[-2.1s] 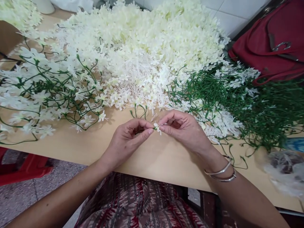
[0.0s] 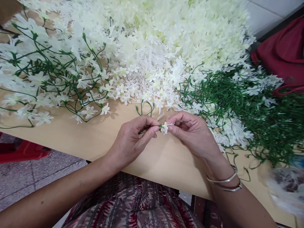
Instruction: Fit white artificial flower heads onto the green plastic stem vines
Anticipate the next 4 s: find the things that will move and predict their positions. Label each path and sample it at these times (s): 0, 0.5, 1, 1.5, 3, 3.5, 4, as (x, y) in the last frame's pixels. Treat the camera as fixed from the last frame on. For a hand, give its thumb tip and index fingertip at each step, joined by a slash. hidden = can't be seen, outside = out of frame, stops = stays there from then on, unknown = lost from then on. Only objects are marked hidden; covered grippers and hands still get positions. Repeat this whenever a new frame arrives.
white artificial flower head: (164, 128) (162, 129) (162, 130) (161, 128) (137, 101) hidden hidden
left hand: (158, 128)/(159, 127) (158, 130)/(159, 130) (157, 131)/(158, 132) (158, 130)/(157, 132) (126, 102)/(131, 98) (137, 112)/(151, 106) (149, 117)/(146, 120)
right hand: (165, 126)/(168, 126) (162, 129)/(165, 128) (160, 130)/(163, 131) (160, 127)/(163, 129) (176, 123)/(171, 116) unknown

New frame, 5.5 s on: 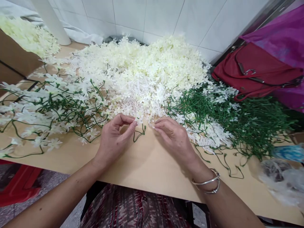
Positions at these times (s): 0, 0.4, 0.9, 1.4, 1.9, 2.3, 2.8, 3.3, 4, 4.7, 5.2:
white artificial flower head: (139, 120) (156, 119) (158, 123) (157, 122) (156, 123) (159, 123) (158, 123) (160, 122) (161, 124) (161, 123) (171, 116)
left hand: (136, 123)/(133, 124) (153, 120)/(151, 123) (155, 125)/(154, 126) (151, 128)/(153, 128) (150, 128)/(154, 127) (153, 127)/(158, 127) (154, 124)/(155, 122) (157, 125)/(156, 123) (155, 126)/(159, 126) (150, 122)/(152, 118) (147, 129)/(141, 128)
right hand: (156, 128)/(153, 130) (163, 124)/(163, 124) (160, 126)/(165, 128) (158, 127)/(156, 116) (158, 126)/(156, 123) (160, 125)/(161, 126) (160, 124)/(164, 122) (159, 125)/(163, 121) (159, 126)/(160, 119) (162, 122)/(164, 123) (171, 115)/(175, 117)

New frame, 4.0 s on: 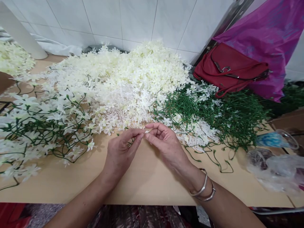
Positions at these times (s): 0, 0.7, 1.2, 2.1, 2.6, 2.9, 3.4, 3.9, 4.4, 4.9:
white artificial flower head: (147, 132) (146, 131) (156, 123) (149, 130) (147, 134) (147, 136) (146, 136) stops
green plastic stem vine: hidden hidden (130, 139) (137, 140) (137, 140) (138, 141) (138, 144) (138, 147) stops
left hand: (141, 135)/(145, 134) (134, 133)/(136, 128) (135, 138)/(129, 138) (138, 136)/(140, 134) (138, 137)/(142, 136) (139, 137)/(142, 137) (142, 138)/(144, 142) stops
right hand: (145, 135)/(145, 127) (146, 131)/(149, 131) (155, 122)/(160, 123) (148, 129)/(149, 131) (145, 133)/(147, 134) (144, 133)/(147, 135) (144, 136)/(147, 136) (143, 139)/(147, 140) stops

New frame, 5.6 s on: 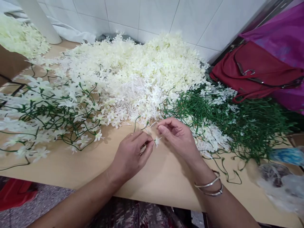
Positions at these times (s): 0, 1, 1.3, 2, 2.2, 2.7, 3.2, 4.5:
white artificial flower head: (157, 141) (163, 143) stops
green plastic stem vine: (145, 145) (160, 158) stops
white artificial flower head: hidden hidden hidden hidden (154, 119) (152, 117) (159, 124) (177, 115)
left hand: (151, 141)/(152, 144) (154, 141)/(157, 139) (145, 129)/(148, 129) (147, 121)/(147, 121) (150, 122)/(153, 121) (150, 114)/(147, 114) (159, 124)/(158, 122) (157, 129)/(156, 126)
right hand: (157, 127)/(157, 128) (167, 122)/(165, 122) (166, 121)/(165, 122) (166, 122)/(164, 125) (168, 121)/(166, 117) (164, 124)/(166, 124) (163, 126)/(162, 128) (179, 115)/(178, 115)

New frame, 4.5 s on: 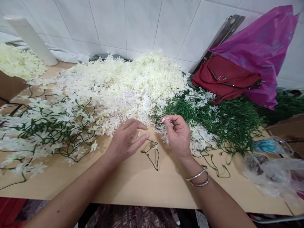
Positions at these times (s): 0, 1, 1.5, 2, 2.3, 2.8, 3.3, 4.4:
white artificial flower head: (155, 146) (160, 160) (154, 144) hidden hidden hidden hidden hidden
green plastic stem vine: (153, 160) (152, 174) (141, 147) (145, 137) (143, 136) stops
white artificial flower head: (164, 120) (161, 122) (150, 130) (151, 130) (149, 133) (147, 134) (146, 134) (148, 132)
left hand: (147, 134)/(147, 130) (154, 165)/(153, 168) (146, 137)/(146, 135) (144, 130)/(144, 128) (146, 134)/(146, 130) (147, 134)/(146, 136) (146, 133)/(144, 138) (147, 131)/(145, 137)
right hand: (165, 119)/(165, 119) (162, 122)/(162, 122) (149, 131)/(150, 132) (153, 127)/(153, 128) (150, 131)/(149, 132) (147, 133)/(149, 133) (145, 133)/(148, 134) (147, 132)/(147, 127)

